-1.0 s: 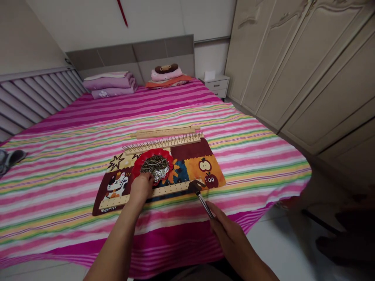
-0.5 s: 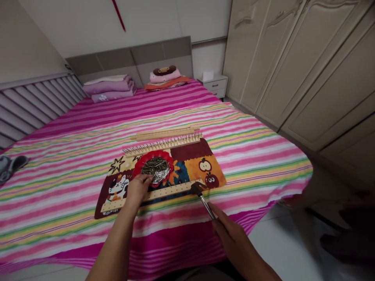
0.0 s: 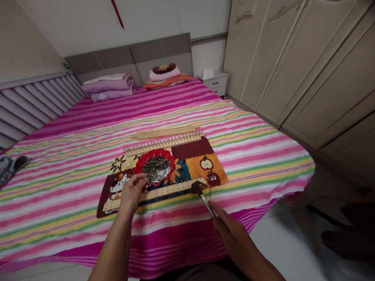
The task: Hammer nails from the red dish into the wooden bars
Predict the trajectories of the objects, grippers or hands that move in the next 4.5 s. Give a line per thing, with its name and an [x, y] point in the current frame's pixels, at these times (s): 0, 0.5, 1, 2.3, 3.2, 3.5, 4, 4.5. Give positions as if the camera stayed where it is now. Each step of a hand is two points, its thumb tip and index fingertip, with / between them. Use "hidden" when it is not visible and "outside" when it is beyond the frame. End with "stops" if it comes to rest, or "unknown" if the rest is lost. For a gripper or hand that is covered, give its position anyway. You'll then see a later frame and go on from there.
claw hammer with steel handle: [204, 199] [203, 201] [201, 201] [180, 188] [194, 194] [192, 196] stops
small steel nail: [147, 182] [159, 184] [163, 183] [168, 187] hidden hidden hidden hidden
small steel nail: hidden hidden hidden hidden [147, 173] [156, 185] stops
left hand: [151, 178]/[147, 175] [162, 186]/[160, 184] [165, 184]/[164, 187] [166, 189]/[168, 188] [148, 177]/[149, 179] [156, 186]/[155, 186] [158, 188]/[159, 188] [157, 190]/[158, 190]
right hand: [215, 218]/[206, 201] [214, 219]/[205, 203] [213, 218]/[204, 202] [190, 204]/[183, 188] [204, 213]/[199, 196] [201, 215]/[196, 198] [200, 214]/[195, 198] [202, 217]/[196, 200]

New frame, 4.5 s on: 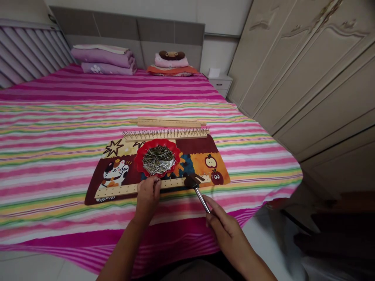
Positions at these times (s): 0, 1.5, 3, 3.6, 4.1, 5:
claw hammer with steel handle: [199, 194] [192, 196] [197, 189] [195, 192] [194, 193] [171, 186]
small steel nail: hidden hidden hidden [148, 174] [156, 180] [160, 182]
left hand: [159, 182]/[160, 182] [163, 182]/[163, 183] [152, 168]/[152, 170] [151, 176]/[148, 172] [157, 180]/[155, 180] [159, 183]/[160, 182]
right hand: [209, 214]/[202, 197] [202, 215]/[193, 198] [207, 209]/[200, 193] [204, 212]/[198, 194] [203, 212]/[196, 194] [180, 204]/[172, 186]

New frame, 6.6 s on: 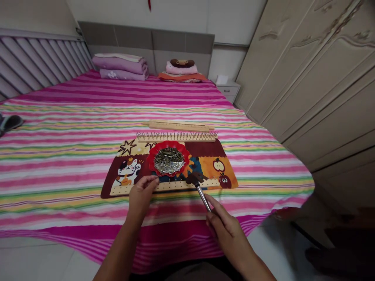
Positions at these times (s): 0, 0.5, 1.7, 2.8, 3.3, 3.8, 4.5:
claw hammer with steel handle: [201, 193] [201, 194] [199, 196] [199, 196] [195, 195] [175, 185] [203, 189]
left hand: [160, 179]/[157, 178] [160, 179]/[155, 175] [157, 186]/[155, 183] [163, 179]/[162, 180] [164, 181]/[164, 181] [163, 183]/[165, 183] [160, 172]/[162, 172]
right hand: [209, 212]/[204, 194] [209, 213]/[203, 196] [206, 214]/[201, 198] [206, 213]/[201, 197] [203, 214]/[196, 198] [184, 204]/[175, 185] [210, 207]/[205, 191]

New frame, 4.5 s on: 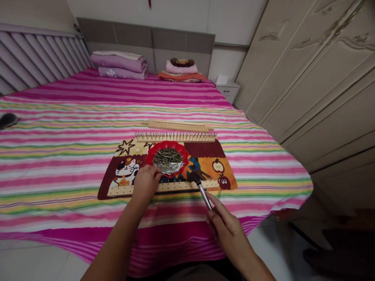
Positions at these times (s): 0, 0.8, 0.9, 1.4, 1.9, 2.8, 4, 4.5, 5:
claw hammer with steel handle: [202, 191] [202, 192] [201, 194] [196, 196] [195, 196] [165, 186] [204, 191] [203, 192] [198, 195]
small steel nail: hidden [154, 157] [153, 161] [152, 180] [154, 181] [157, 183] hidden hidden hidden
small steel nail: hidden hidden hidden hidden hidden hidden hidden [154, 167] [135, 190]
left hand: [159, 173]/[160, 173] [156, 162]/[157, 159] [153, 163]/[153, 160] [154, 181]/[153, 179] [156, 181]/[153, 181] [156, 184]/[157, 184] [159, 169]/[157, 169] [153, 167]/[150, 173] [131, 194]/[128, 199]
right hand: [210, 210]/[204, 193] [210, 213]/[204, 196] [209, 214]/[203, 196] [204, 217]/[199, 198] [203, 218]/[197, 199] [176, 205]/[166, 187] [212, 210]/[207, 194] [210, 212]/[205, 195] [205, 214]/[200, 198]

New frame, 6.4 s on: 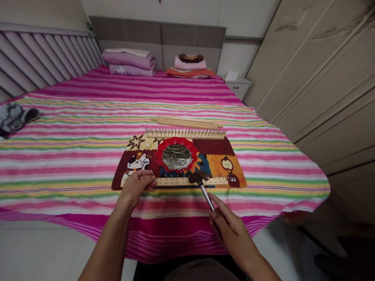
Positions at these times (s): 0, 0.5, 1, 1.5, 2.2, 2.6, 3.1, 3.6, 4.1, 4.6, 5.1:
claw hammer with steel handle: [204, 190] [188, 187] [172, 180] [189, 182] [212, 187] [209, 188] [204, 191] [201, 190] [199, 192] stops
small steel nail: hidden hidden hidden hidden hidden [153, 163] [150, 176] [150, 176] [149, 186] [151, 178] [153, 177]
left hand: [155, 176]/[152, 175] [159, 176]/[159, 177] [159, 179]/[161, 178] [158, 179]/[159, 176] [169, 161]/[169, 164] [154, 164]/[154, 162] [151, 177]/[150, 174] [152, 175]/[150, 174] [149, 187]/[147, 190] [151, 178]/[150, 179] [154, 177]/[153, 178]
right hand: [212, 209]/[206, 194] [198, 207]/[191, 190] [182, 198]/[173, 181] [198, 201]/[190, 185] [220, 206]/[214, 190] [217, 206]/[212, 191] [213, 210]/[206, 194] [210, 210]/[204, 195] [207, 212]/[201, 196] [207, 213]/[201, 196] [205, 214]/[199, 196]

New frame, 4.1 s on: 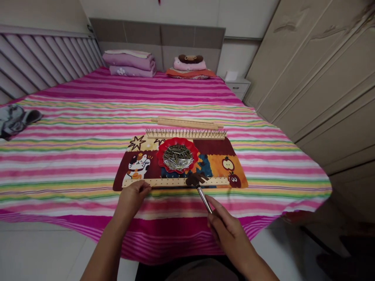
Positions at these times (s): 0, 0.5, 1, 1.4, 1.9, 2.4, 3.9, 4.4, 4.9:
claw hammer with steel handle: [201, 193] [201, 193] [198, 193] [191, 192] [163, 181] [209, 183] [205, 189] [199, 192] [190, 193]
small steel nail: [150, 187] [152, 179] [154, 178] [156, 179] [157, 180] hidden hidden hidden hidden
left hand: [150, 188]/[149, 191] [153, 179]/[152, 180] [156, 178]/[154, 179] [156, 180]/[157, 180] [156, 180]/[156, 182] [155, 170]/[157, 168] [141, 176]/[140, 174] [148, 177]/[146, 175] [149, 178]/[148, 178]
right hand: [209, 212]/[203, 196] [209, 214]/[203, 197] [207, 214]/[200, 197] [200, 212]/[192, 194] [174, 195]/[163, 181] [217, 204]/[211, 188] [214, 209]/[208, 194] [207, 212]/[201, 196] [198, 212]/[191, 195]

